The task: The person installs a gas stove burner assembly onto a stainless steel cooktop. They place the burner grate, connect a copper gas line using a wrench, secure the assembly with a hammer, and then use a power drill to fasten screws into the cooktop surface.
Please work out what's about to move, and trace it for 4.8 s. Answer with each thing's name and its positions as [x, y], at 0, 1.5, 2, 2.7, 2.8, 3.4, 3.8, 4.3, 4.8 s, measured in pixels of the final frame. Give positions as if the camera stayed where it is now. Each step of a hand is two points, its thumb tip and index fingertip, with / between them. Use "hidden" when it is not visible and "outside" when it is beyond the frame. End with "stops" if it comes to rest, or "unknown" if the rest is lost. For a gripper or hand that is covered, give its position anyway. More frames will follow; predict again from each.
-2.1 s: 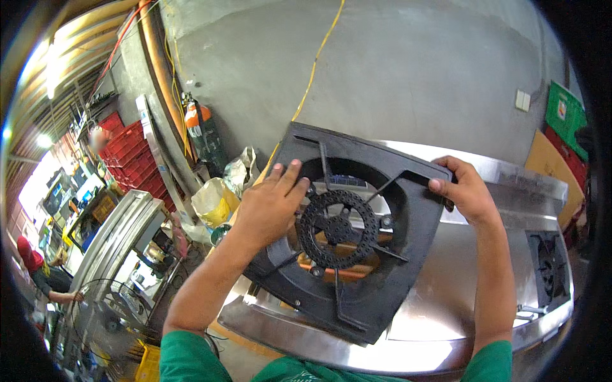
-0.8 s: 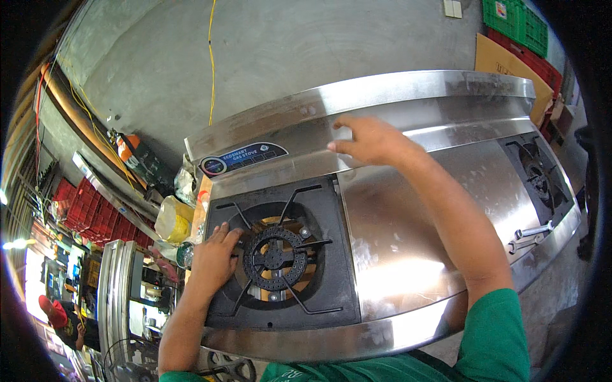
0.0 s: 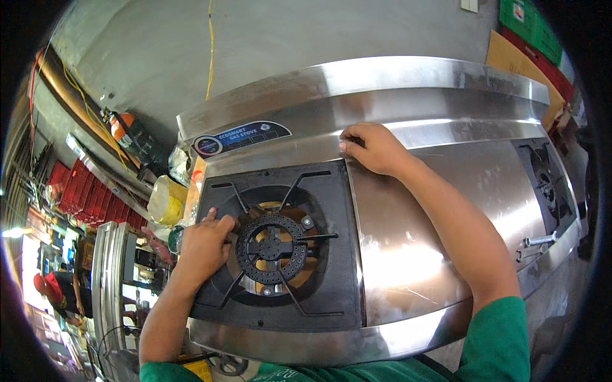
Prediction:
left hand: [225, 243]/[227, 225] [226, 208]/[227, 197] [225, 261]/[213, 240] [425, 286]/[417, 271] [417, 280]/[403, 269] [481, 341]/[476, 327] [433, 336]/[423, 334] [425, 326]/[422, 327] [402, 307]/[401, 310]
right hand: [343, 147]/[347, 140] [330, 148]/[336, 137] [510, 173]/[510, 151] [488, 258]/[488, 252] [475, 263]/[473, 258] [560, 225]/[560, 215] [564, 220]/[562, 210] [526, 280]/[525, 257] [502, 296]/[498, 265]

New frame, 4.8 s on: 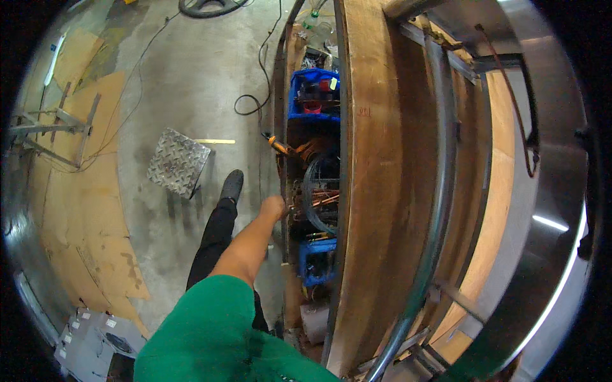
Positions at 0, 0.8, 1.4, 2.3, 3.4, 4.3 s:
black square cast-iron burner assembly: outside outside outside outside [447, 381] outside
copper gas tube with brass nuts: hidden [304, 199] [338, 58] hidden [451, 376] outside
right hand: outside/[517, 353] outside/[497, 356] outside outside outside outside

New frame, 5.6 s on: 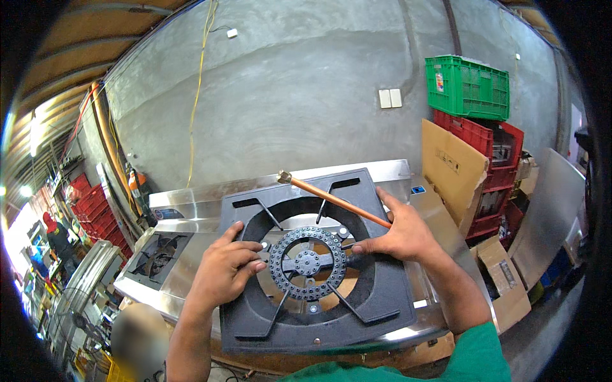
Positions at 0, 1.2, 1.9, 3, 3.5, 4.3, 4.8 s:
black square cast-iron burner assembly: [310, 262] [250, 283] [253, 265] [234, 269] [225, 267] stops
copper gas tube with brass nuts: [346, 206] [289, 241] [305, 243] [284, 267] [289, 258] [297, 281] [311, 276]
long silver combination wrench: [249, 292] [249, 292] [249, 292] [249, 292] [249, 292] [288, 300] [293, 300]
short open-ended steel wrench: [232, 296] [232, 296] [232, 296] [232, 296] [232, 296] [277, 285] [287, 285]
left hand: [263, 266]/[258, 260] [217, 267]/[217, 267] [199, 248]/[198, 240] [204, 230]/[204, 220] [224, 239]/[227, 223] [226, 245]/[228, 230] [237, 265]/[243, 243]
right hand: [358, 250]/[383, 193] [301, 277]/[304, 262] [304, 263]/[302, 254] [273, 265]/[278, 263] [278, 262]/[282, 253] [292, 302]/[313, 290] [318, 293]/[325, 286]

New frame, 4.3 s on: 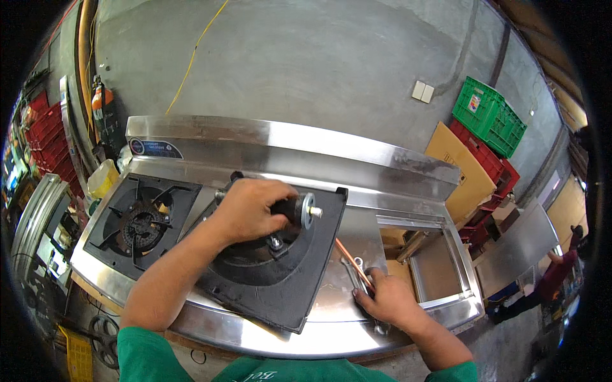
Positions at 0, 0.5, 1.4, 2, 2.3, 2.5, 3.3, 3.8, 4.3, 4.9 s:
black square cast-iron burner assembly: [268, 250] [262, 249] [273, 239] [301, 235] [300, 235] [301, 233] [297, 233] [269, 240] [256, 243] [251, 244]
copper gas tube with brass nuts: [356, 266] [375, 263] [386, 252] [381, 255] [374, 258] [375, 257] [370, 269] [379, 260] [386, 257] [388, 257]
left hand: [283, 219]/[291, 195] [298, 249]/[311, 218] [316, 255]/[320, 236] [312, 248]/[309, 236] [305, 244]/[307, 237] [306, 242]/[305, 234] [306, 247]/[310, 236] [317, 246]/[319, 237] [316, 252]/[323, 231] [324, 247]/[326, 235]
right hand: [356, 293]/[372, 277] [389, 283]/[390, 275] [413, 267]/[411, 258] [416, 273]/[415, 262] [417, 276]/[416, 263] [417, 275]/[416, 262] [411, 282]/[410, 268] [407, 275]/[405, 265] [411, 271]/[410, 260] [415, 269]/[412, 257]

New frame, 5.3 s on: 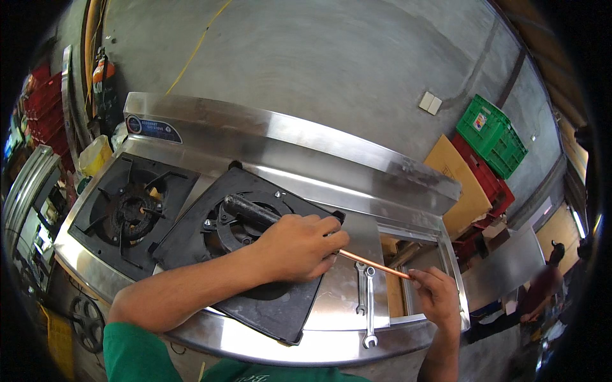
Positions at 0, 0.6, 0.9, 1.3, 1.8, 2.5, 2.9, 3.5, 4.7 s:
black square cast-iron burner assembly: [251, 248] [254, 249] [252, 250] [253, 249] [248, 246] [244, 245] [242, 245] [240, 247] [244, 232]
copper gas tube with brass nuts: [392, 270] [392, 269] [389, 268] [395, 274] [394, 263] [399, 260] [398, 267] [397, 264] [394, 315]
left hand: [331, 259]/[332, 245] [334, 259]/[334, 241] [337, 260]/[333, 242] [332, 261]/[336, 238] [318, 255]/[325, 228] [316, 255]/[322, 229] [316, 254]/[319, 231] [316, 256]/[318, 231] [356, 322]/[353, 315]
right hand: [418, 285]/[414, 273] [405, 279]/[405, 268] [398, 277]/[399, 268] [366, 271]/[370, 255] [334, 252]/[340, 246] [334, 249]/[342, 241] [330, 250]/[338, 243] [332, 251]/[337, 243] [384, 334]/[369, 340]

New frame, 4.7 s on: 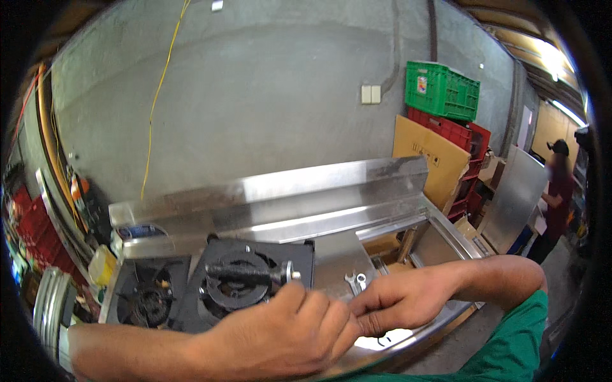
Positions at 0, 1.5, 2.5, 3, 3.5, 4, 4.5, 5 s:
black square cast-iron burner assembly: [244, 285] [244, 285] [248, 296] [250, 302] [248, 301] [249, 299] [243, 294] [243, 294]
copper gas tube with brass nuts: [356, 317] [515, 230] [375, 270] stops
long silver combination wrench: [367, 289] [367, 289] [367, 289] [367, 289] [367, 289] [376, 310] [350, 307] [383, 300]
short open-ended steel wrench: [353, 285] [353, 285] [353, 285] [353, 285] [353, 285] [353, 285] [359, 305] [364, 325]
left hand: [324, 332]/[315, 327] [414, 343]/[350, 348] [294, 289]/[289, 266] [303, 287]/[297, 268] [304, 285]/[299, 274] [303, 282]/[302, 255] [334, 329]/[331, 313] [347, 324]/[350, 310]
right hand: [348, 336]/[353, 343] [424, 293]/[445, 283] [314, 276]/[315, 270] [318, 281]/[322, 276] [323, 280]/[324, 277] [359, 310]/[360, 289] [360, 320]/[353, 305] [386, 309]/[383, 300]

